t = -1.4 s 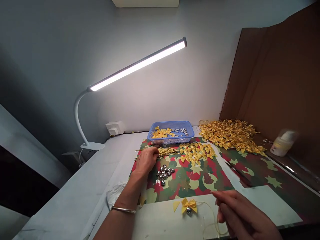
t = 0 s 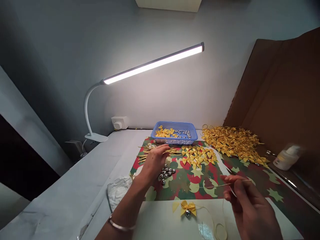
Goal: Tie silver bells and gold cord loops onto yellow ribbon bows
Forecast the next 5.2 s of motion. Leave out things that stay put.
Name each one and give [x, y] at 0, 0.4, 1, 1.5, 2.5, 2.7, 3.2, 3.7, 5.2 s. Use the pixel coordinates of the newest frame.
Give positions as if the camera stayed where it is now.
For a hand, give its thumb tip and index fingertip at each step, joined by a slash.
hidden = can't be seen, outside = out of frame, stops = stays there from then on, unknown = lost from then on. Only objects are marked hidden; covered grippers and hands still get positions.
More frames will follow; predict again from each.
gold cord loop: [169, 150] [199, 203] [189, 207] [196, 226] [193, 222] [191, 223] [189, 226] hidden [192, 236]
needle with pale thread: [222, 186] [219, 226] hidden hidden hidden hidden hidden hidden hidden
right hand: [235, 179]/[230, 179] [229, 203]/[224, 204] unknown

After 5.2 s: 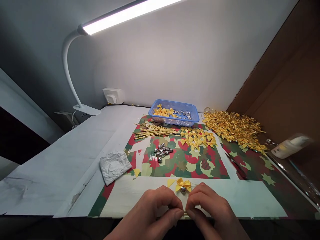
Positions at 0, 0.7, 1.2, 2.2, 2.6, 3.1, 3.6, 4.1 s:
yellow ribbon bow with silver bell: [183, 186] [183, 186] [183, 186] [183, 182] [183, 182] [188, 189] stops
gold cord loop: [185, 213] [188, 206] [191, 196] [181, 184] [185, 192] [188, 198] [186, 203] [185, 209]
needle with pale thread: hidden [196, 195] [197, 184] hidden hidden hidden hidden hidden
left hand: [181, 210]/[180, 224] [182, 197]/[182, 211] [192, 191]/[191, 206] [178, 180]/[181, 191] [184, 190]/[183, 203] [184, 193]/[188, 204] [183, 194]/[189, 206] [181, 198]/[183, 200]
right hand: [191, 208]/[192, 219] [202, 189]/[193, 190] [201, 188]/[196, 201] [189, 181]/[189, 186] [192, 181]/[191, 191] [197, 189]/[190, 192] [193, 194]/[193, 205] [193, 195]/[192, 205]

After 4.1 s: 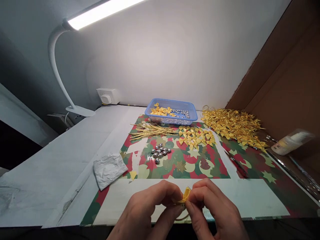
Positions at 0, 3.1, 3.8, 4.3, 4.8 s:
yellow ribbon bow with silver bell: [186, 196] [152, 171] [175, 162] [178, 201] [180, 182]
gold cord loop: [182, 216] [149, 185] [170, 168] [177, 215] [178, 193]
left hand: [179, 203]/[181, 205] [153, 173]/[152, 176] [175, 160]/[172, 165] [179, 204]/[165, 202] [178, 184]/[168, 183]
right hand: [191, 199]/[190, 211] [221, 128]/[212, 123] unknown

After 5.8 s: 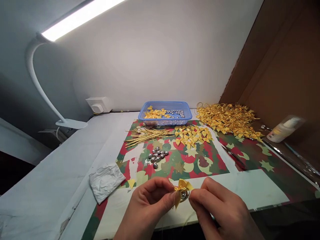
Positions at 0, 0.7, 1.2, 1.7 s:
needle with pale thread: [190, 193] [192, 193] [192, 205] [193, 203]
left hand: [186, 190]/[175, 193] [190, 188]/[178, 190] [189, 190]/[184, 191] [185, 190]/[181, 189]
right hand: [198, 196]/[192, 208] [199, 195]/[193, 204] [196, 189]/[193, 202] [193, 187]/[190, 196]

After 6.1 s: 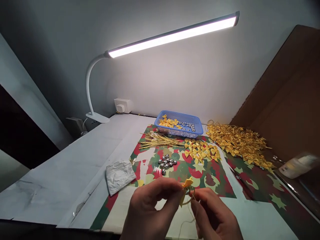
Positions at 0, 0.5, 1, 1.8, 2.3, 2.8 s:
yellow ribbon bow with silver bell: [187, 186] [181, 186] [183, 202] [186, 203] stops
gold cord loop: [186, 201] [180, 195] [181, 211] [184, 224] [184, 221] [184, 216]
left hand: [187, 191]/[185, 194] [179, 188]/[178, 193] [180, 200]/[182, 207] [183, 205]/[185, 211] [184, 209]/[183, 203] [186, 201]/[185, 206]

